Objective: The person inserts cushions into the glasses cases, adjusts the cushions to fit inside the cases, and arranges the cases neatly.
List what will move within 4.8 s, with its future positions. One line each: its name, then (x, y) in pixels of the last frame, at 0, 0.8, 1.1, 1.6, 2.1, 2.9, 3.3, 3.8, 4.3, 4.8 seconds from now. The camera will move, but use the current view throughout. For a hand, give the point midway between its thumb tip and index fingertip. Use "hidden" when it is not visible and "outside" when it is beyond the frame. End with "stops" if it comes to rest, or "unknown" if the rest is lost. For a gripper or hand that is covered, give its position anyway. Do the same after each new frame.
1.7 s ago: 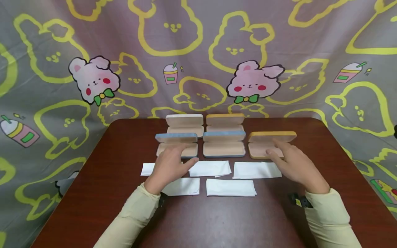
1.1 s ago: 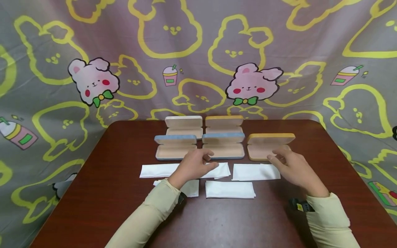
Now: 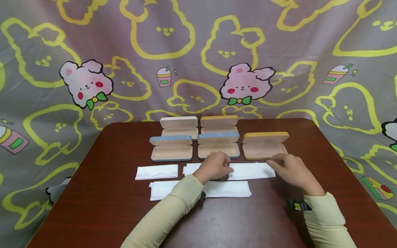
folded white cloth: (252, 171) (252, 171) (252, 170) (255, 167) (258, 164) (268, 149) (270, 148) (268, 148) stops
left hand: (231, 167) (232, 172) (233, 171) (237, 167) (240, 161) (249, 148) (253, 146) (253, 147) (246, 148) (245, 145)
right hand: (268, 163) (273, 173) (273, 172) (273, 167) (277, 163) (286, 149) (285, 148) (283, 148) (283, 149) (287, 148)

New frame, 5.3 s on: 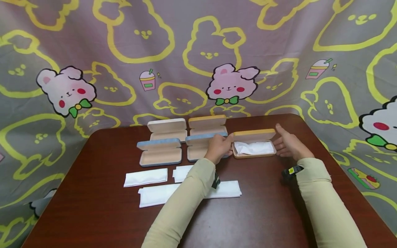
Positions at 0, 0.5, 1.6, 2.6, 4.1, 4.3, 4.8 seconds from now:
yellow glasses case: (254, 141) (255, 141) (256, 144) (255, 148) stops
left hand: (233, 141) (234, 139) (236, 143) (236, 144) (218, 160) (217, 166) (206, 179)
right hand: (275, 135) (272, 136) (274, 139) (276, 145) (255, 161) (250, 165) (241, 175)

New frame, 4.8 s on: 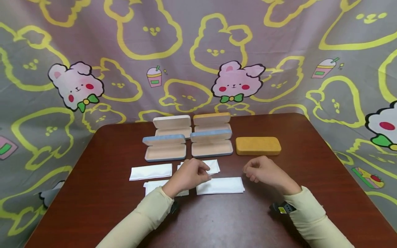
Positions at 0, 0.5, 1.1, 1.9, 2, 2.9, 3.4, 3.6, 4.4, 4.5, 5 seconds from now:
folded white cloth: (220, 186) (220, 186) (220, 186) (220, 183) (221, 181) (213, 153) (211, 148) stops
left hand: (210, 174) (199, 185) (201, 184) (204, 179) (204, 176) (194, 153) (194, 147) (194, 146) (192, 145) (193, 146) (188, 147)
right hand: (245, 172) (239, 182) (239, 183) (238, 184) (237, 183) (229, 155) (227, 146) (226, 146) (232, 139) (232, 140) (234, 142)

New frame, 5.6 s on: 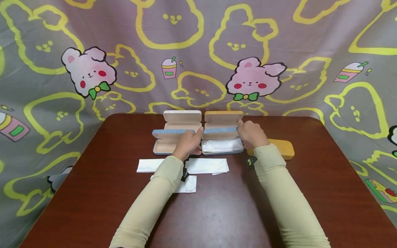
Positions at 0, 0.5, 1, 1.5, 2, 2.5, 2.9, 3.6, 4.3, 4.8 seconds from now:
left hand: (202, 134) (202, 134) (202, 136) (203, 140) (201, 142) (204, 145) (200, 149) (188, 166) (189, 165) (190, 156)
right hand: (240, 129) (242, 131) (243, 134) (242, 135) (242, 138) (242, 143) (245, 145) (231, 166) (226, 167) (223, 159)

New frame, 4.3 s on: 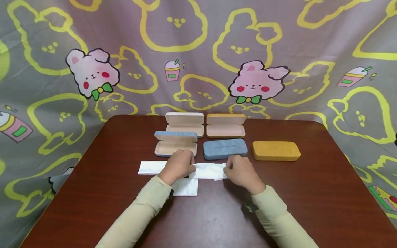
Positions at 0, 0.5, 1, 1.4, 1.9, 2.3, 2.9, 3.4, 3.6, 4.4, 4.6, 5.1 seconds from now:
folded white cloth: (209, 171) (207, 163) (192, 155) (179, 149) (174, 145) (173, 147) stops
left hand: (191, 167) (192, 158) (177, 151) (164, 145) (159, 141) (160, 143) (157, 142) (151, 138) (152, 137) (155, 140) stops
right hand: (228, 170) (225, 162) (208, 150) (194, 145) (190, 142) (190, 147) (193, 148) (200, 134) (196, 133) (196, 135) (195, 137) (195, 143)

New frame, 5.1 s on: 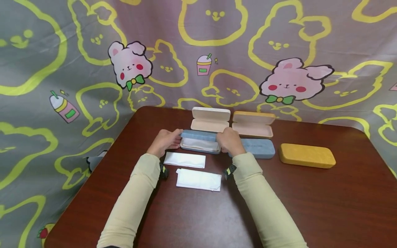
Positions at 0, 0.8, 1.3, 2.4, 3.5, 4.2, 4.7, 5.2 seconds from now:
folded white cloth: (199, 180) (199, 180) (199, 180) (198, 180) (204, 170) (206, 154) (206, 141) (207, 130)
left hand: (181, 135) (180, 139) (178, 147) (181, 175) (186, 165) (188, 149) (190, 136) (193, 124)
right hand: (222, 139) (222, 144) (220, 152) (217, 178) (222, 169) (224, 153) (223, 140) (224, 129)

